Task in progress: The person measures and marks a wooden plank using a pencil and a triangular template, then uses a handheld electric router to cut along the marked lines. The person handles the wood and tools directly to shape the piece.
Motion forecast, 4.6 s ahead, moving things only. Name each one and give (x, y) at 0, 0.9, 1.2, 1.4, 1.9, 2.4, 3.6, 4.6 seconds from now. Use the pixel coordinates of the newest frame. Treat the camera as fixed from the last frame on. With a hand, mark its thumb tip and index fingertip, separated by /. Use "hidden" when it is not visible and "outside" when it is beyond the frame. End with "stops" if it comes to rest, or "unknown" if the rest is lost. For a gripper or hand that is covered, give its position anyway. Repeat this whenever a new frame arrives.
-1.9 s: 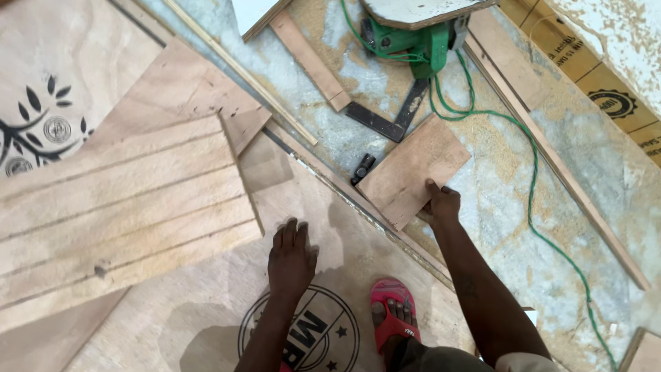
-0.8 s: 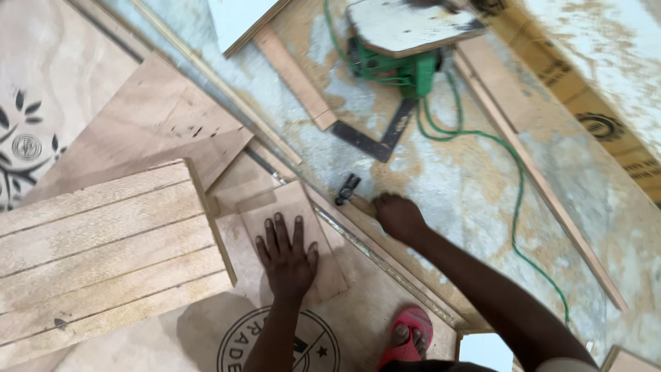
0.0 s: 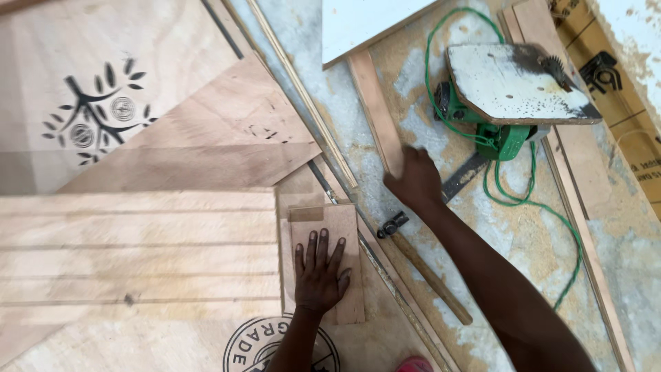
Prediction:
small rectangular plywood piece: (328, 263) (324, 251) (320, 248) (330, 261) (355, 313) (356, 295) (397, 333) (347, 344)
narrow white-laminated plywood strip: (376, 116) (484, 294) stops
left hand: (349, 268)/(341, 238) (334, 288)/(315, 252) (326, 291)/(315, 260) (337, 312)/(326, 275) (348, 337)/(318, 311) (349, 344)/(339, 319) outside (335, 353)/(331, 332)
right hand: (387, 176)/(407, 146) outside outside outside outside (384, 330)/(391, 308) (399, 336)/(395, 315) (405, 353)/(413, 336)

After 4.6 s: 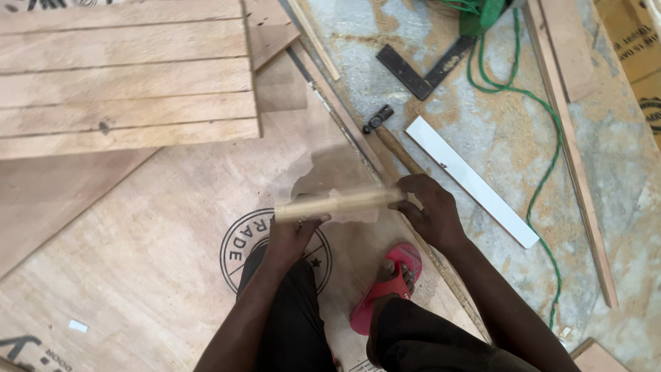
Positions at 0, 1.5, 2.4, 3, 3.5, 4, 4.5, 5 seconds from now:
small rectangular plywood piece: (339, 204) (329, 164) (327, 169) (331, 176) (333, 184) stops
narrow white-laminated plywood strip: (472, 182) (413, 160) (321, 163) (329, 143) stops
left hand: (328, 213)/(324, 198) (339, 157)/(331, 134) (310, 157)/(292, 131) (337, 161)/(308, 127) (336, 158)/(311, 121) (333, 159)/(307, 122) stops
right hand: (394, 207)/(401, 188) (410, 176)/(415, 137) (360, 223)/(371, 206) (384, 224)/(389, 196) (380, 226)/(384, 197) (378, 228)/(382, 198) (379, 225)/(383, 197) (379, 223)/(383, 197)

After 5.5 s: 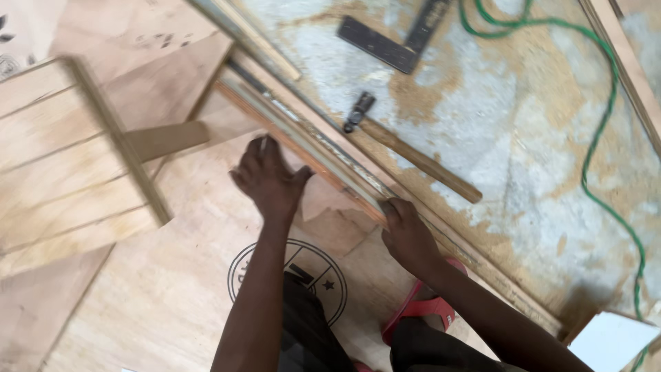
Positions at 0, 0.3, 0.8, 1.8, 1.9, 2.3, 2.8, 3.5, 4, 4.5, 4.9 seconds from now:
narrow white-laminated plywood strip: (305, 150) (319, 144) (333, 153) (341, 162) stops
left hand: (314, 170)/(270, 135) (311, 173)/(259, 143) (308, 230)/(265, 200) outside unknown
right hand: (384, 232)/(383, 202) (386, 230)/(385, 203) (399, 237)/(409, 202) outside unknown

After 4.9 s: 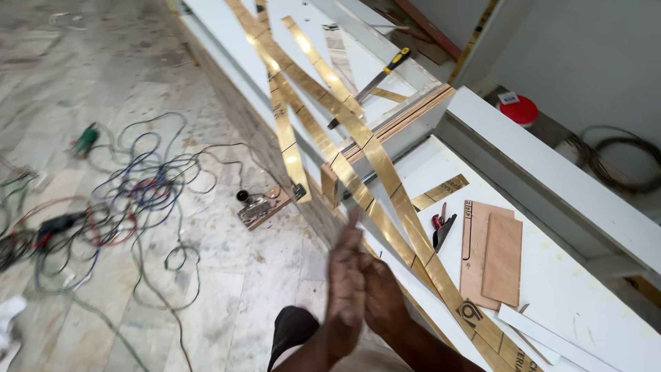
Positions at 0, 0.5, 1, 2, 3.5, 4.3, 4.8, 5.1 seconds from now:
black pencil: hidden (387, 80) (404, 95) outside hidden outside outside outside
left hand: (346, 311)/(360, 233) (331, 133)/(342, 114) (396, 114)/(400, 114) (415, 346)/(424, 343) unknown
right hand: (370, 259)/(348, 272) (379, 136)/(393, 127) (387, 127)/(391, 120) (424, 358)/(425, 347) unknown

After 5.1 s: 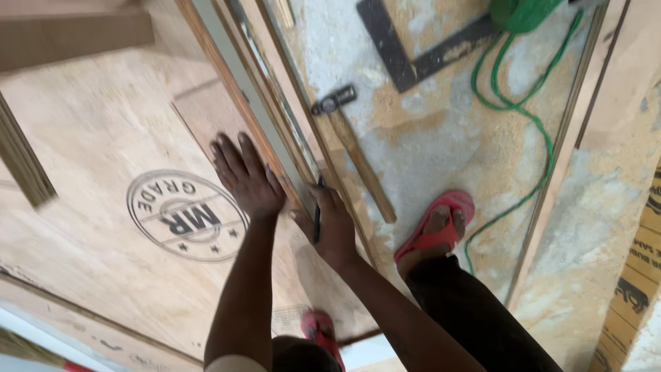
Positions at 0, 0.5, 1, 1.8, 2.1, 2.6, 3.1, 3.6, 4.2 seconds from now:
small rectangular plywood piece: (227, 139) (226, 145) (236, 153) (240, 149) (233, 149) (237, 159) stops
narrow white-laminated plywood strip: (256, 114) (256, 127) (282, 129) (290, 128) stops
black pencil: (317, 212) (290, 173) (298, 169) (298, 162) (296, 162) (297, 163) (286, 257) (278, 230) (297, 243)
left hand: (266, 165)/(241, 136) (264, 165)/(237, 138) (267, 165)/(250, 135) (275, 175)/(247, 138) (289, 205)/(260, 162) (268, 145)/(242, 104) (272, 139)/(241, 91) stops
right hand: (294, 213)/(311, 184) (269, 171)/(280, 144) (276, 167)/(281, 147) (276, 165)/(282, 149) (272, 165)/(283, 149) (274, 164)/(292, 149) (274, 246)/(268, 236) (280, 238)/(273, 223) (288, 249)/(288, 237)

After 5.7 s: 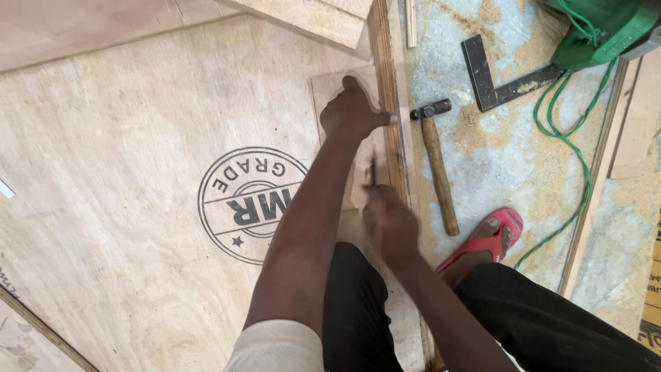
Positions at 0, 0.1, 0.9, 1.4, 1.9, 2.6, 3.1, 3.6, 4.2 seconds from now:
narrow white-laminated plywood strip: (390, 119) (390, 123) (390, 119) (389, 122) (390, 123) (392, 121) (393, 120) (391, 121) (440, 108)
black pencil: (373, 176) (361, 167) (365, 80) (366, 77) (368, 75) (367, 79) (371, 124) (376, 172) (475, 156)
left hand: (397, 122)/(353, 94) (398, 122)/(354, 91) (391, 123)/(370, 114) (377, 118)/(371, 114) (376, 113)/(371, 107) (397, 120)/(343, 45) (396, 123)/(346, 47) (395, 121)/(346, 46) (359, 148)/(326, 123)
right hand: (370, 203)/(368, 186) (352, 193)/(355, 176) (330, 137)/(338, 122) (332, 133)/(340, 121) (332, 129)/(340, 118) (328, 127)/(336, 118) (327, 129)/(335, 121) (349, 180)/(355, 176) (447, 181)/(457, 165)

